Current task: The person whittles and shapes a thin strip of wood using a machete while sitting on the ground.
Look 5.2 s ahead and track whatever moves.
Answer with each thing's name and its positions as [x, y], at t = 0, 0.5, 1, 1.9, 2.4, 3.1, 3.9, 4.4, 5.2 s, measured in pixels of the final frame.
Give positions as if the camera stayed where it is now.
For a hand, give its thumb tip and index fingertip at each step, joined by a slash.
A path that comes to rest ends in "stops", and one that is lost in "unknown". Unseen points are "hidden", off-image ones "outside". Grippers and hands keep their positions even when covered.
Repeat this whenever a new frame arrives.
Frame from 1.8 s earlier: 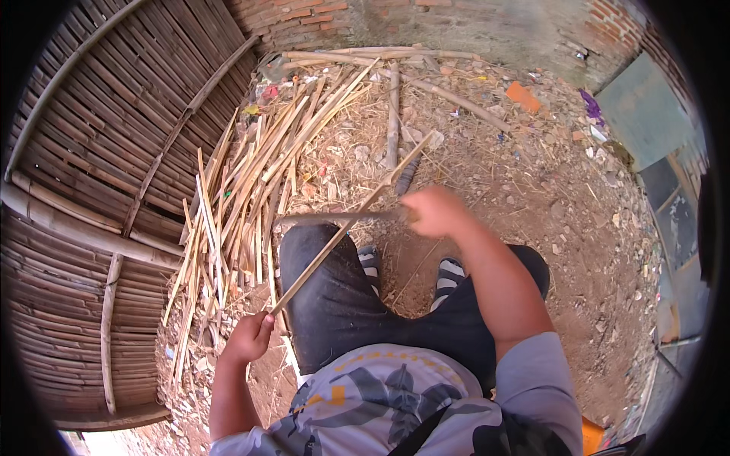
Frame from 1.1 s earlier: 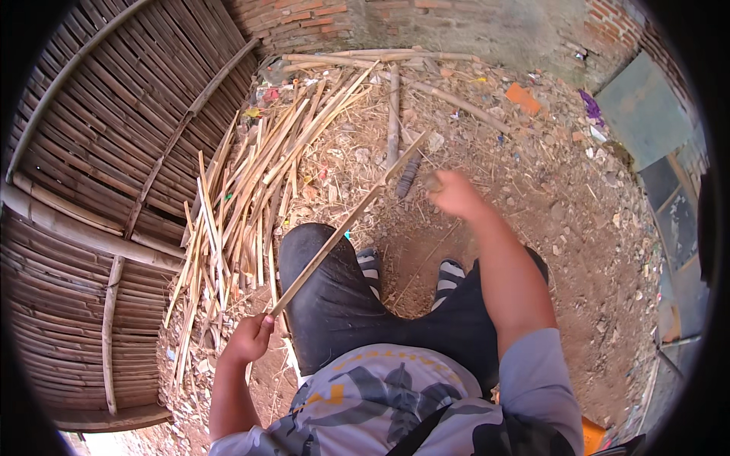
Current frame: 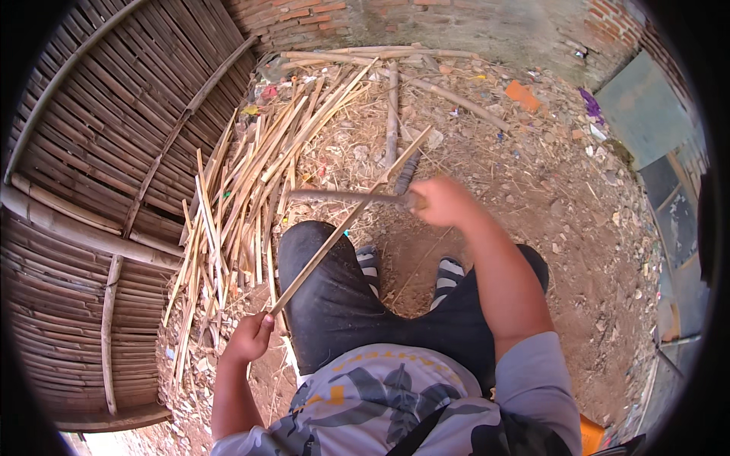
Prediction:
machete with wooden handle: [359, 197] [344, 227] [338, 240] [370, 173] [376, 169] [345, 207] [372, 172] [364, 178] [374, 187]
left hand: [271, 316]/[269, 331] [272, 318]/[272, 332] [275, 316]/[274, 334] [276, 315]/[276, 331] [276, 316]/[277, 331] [274, 317]/[274, 335] [277, 311]/[278, 332] [276, 316]/[278, 339] [275, 324]/[277, 346]
right hand: [417, 211]/[419, 196] [403, 225]/[405, 212] [399, 234]/[395, 223] [414, 207]/[417, 199] [418, 201]/[423, 191] [401, 223]/[403, 213] [421, 200]/[422, 191] [419, 203]/[416, 193] [431, 200]/[432, 192]

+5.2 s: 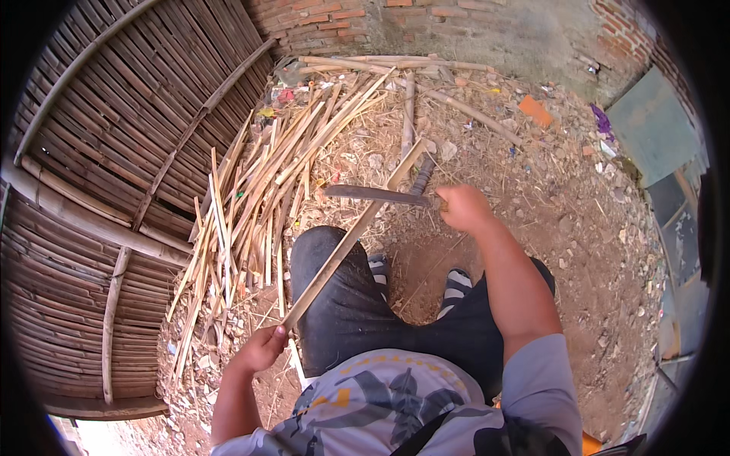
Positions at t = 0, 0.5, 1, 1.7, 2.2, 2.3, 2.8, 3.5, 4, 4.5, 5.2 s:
machete with wooden handle: [387, 196] [382, 195] [382, 195] [380, 192] [375, 198] [357, 232] [361, 215] [343, 257] [357, 246] [353, 249] [373, 194]
right hand: [442, 211]/[443, 204] [441, 211]/[440, 205] [441, 217]/[437, 205] [433, 218]/[435, 208] [423, 226]/[428, 215] [413, 241]/[419, 227] [411, 238]/[420, 224] [405, 248]/[401, 238] [410, 244]/[409, 229] [417, 243]/[408, 225] [422, 220]/[430, 204]

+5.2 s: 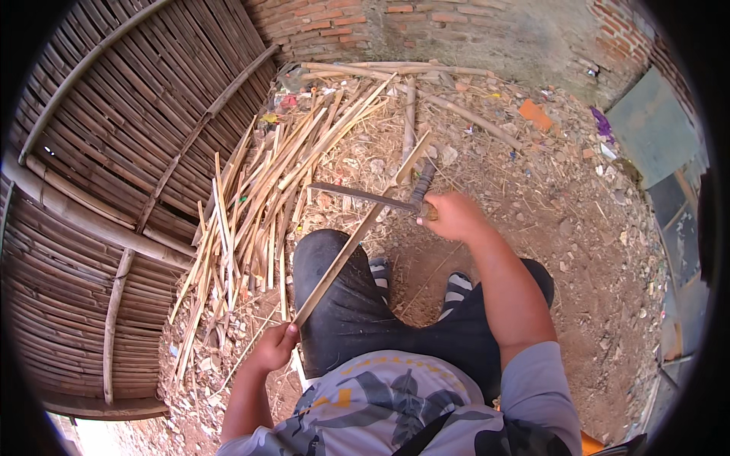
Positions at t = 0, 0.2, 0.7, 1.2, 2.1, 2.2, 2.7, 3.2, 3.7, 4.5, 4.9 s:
machete with wooden handle: [375, 198] [371, 204] [354, 225] [357, 214] [373, 190] [371, 191] [370, 189] [356, 224] [359, 220] [414, 162] [356, 244]
right hand: [423, 223]/[431, 208] [415, 233]/[425, 214] [397, 243]/[411, 225] [403, 232]/[415, 219] [423, 217]/[424, 206] [422, 218]/[422, 207] [418, 222]/[418, 212] [411, 230]/[406, 219] [416, 224]/[413, 215] [447, 200]/[448, 190] [418, 217]/[419, 212]

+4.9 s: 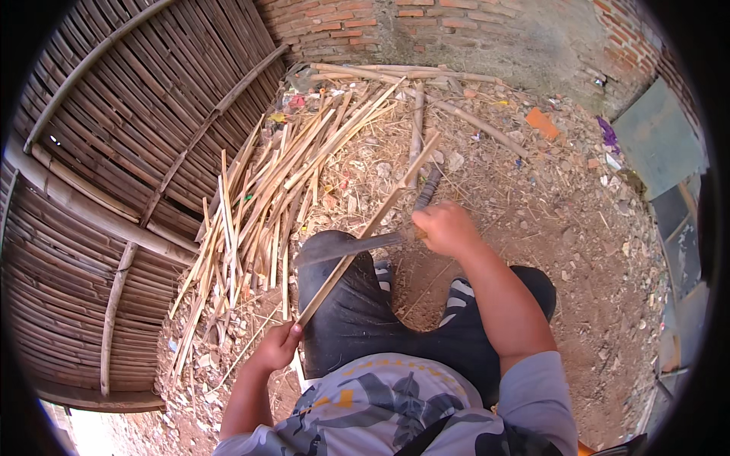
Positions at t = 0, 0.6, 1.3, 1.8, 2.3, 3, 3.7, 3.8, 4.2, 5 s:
machete with wooden handle: [364, 245] [360, 247] [392, 198] [364, 246] [356, 255] [394, 197] [415, 167] [395, 190] [420, 166] [383, 195]
right hand: [427, 222]/[427, 216] [424, 230]/[425, 223] [438, 219]/[437, 210] [426, 237]/[423, 227] [423, 241]/[422, 231] [437, 223]/[439, 213] [453, 211]/[453, 201] [443, 221]/[441, 211] [450, 212]/[452, 201] [433, 225]/[434, 218]

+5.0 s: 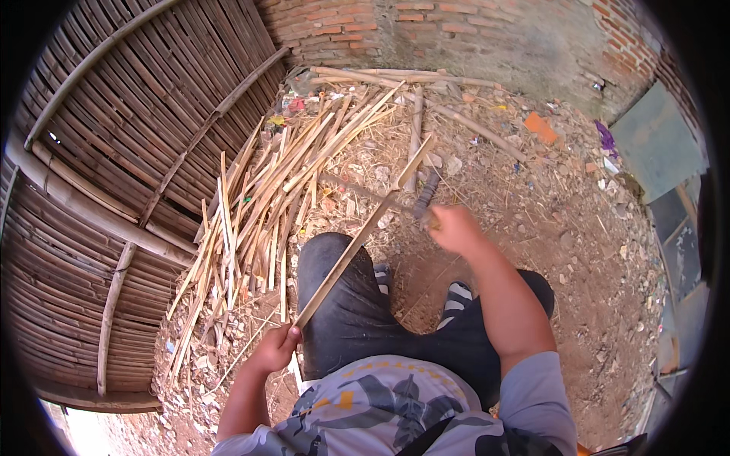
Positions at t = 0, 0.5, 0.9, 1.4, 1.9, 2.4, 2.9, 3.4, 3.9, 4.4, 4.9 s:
machete with wooden handle: [381, 198] [389, 193] [396, 194] [396, 198] [395, 199] [393, 199] [396, 200] [384, 218] [367, 252] [357, 252] [361, 243]
left hand: [297, 328]/[297, 342] [298, 327]/[297, 342] [296, 329]/[296, 344] [295, 332]/[295, 345] [305, 340]/[296, 347] [307, 342]/[298, 348] [308, 344]/[298, 349] [303, 345]/[296, 348] [308, 344]/[300, 347] stops
right hand: [430, 228]/[431, 221] [439, 228]/[438, 217] [442, 223]/[444, 213] [443, 224]/[442, 215] [444, 219]/[446, 213] [443, 220]/[445, 215] [444, 221]/[446, 216] [438, 222]/[439, 215] [428, 226]/[429, 222] stops

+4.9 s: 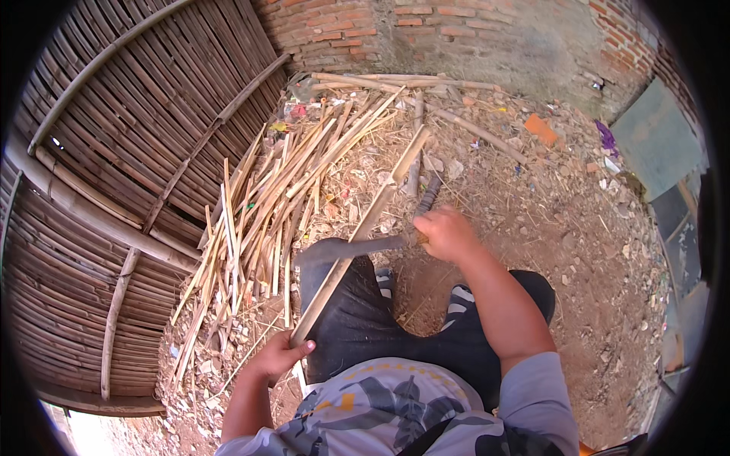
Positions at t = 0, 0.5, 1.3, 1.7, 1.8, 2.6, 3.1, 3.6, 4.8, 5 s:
thin bamboo strip: [359, 236] [360, 240] [370, 241] [364, 241] [368, 242] [361, 233] [362, 235] [367, 243] [375, 238] [376, 236]
machete with wooden handle: [364, 247] [367, 242] [406, 200] [389, 216] [404, 199] [371, 214] [406, 178] [436, 153] [424, 175] [395, 199]
right hand: [425, 230]/[427, 224] [429, 229]/[429, 222] [456, 213]/[459, 207] [443, 218]/[443, 212] [454, 215]/[454, 209] [424, 229]/[433, 228] [443, 216]/[449, 213] [457, 202]/[463, 196] [451, 213]/[456, 209] [441, 227]/[443, 220]

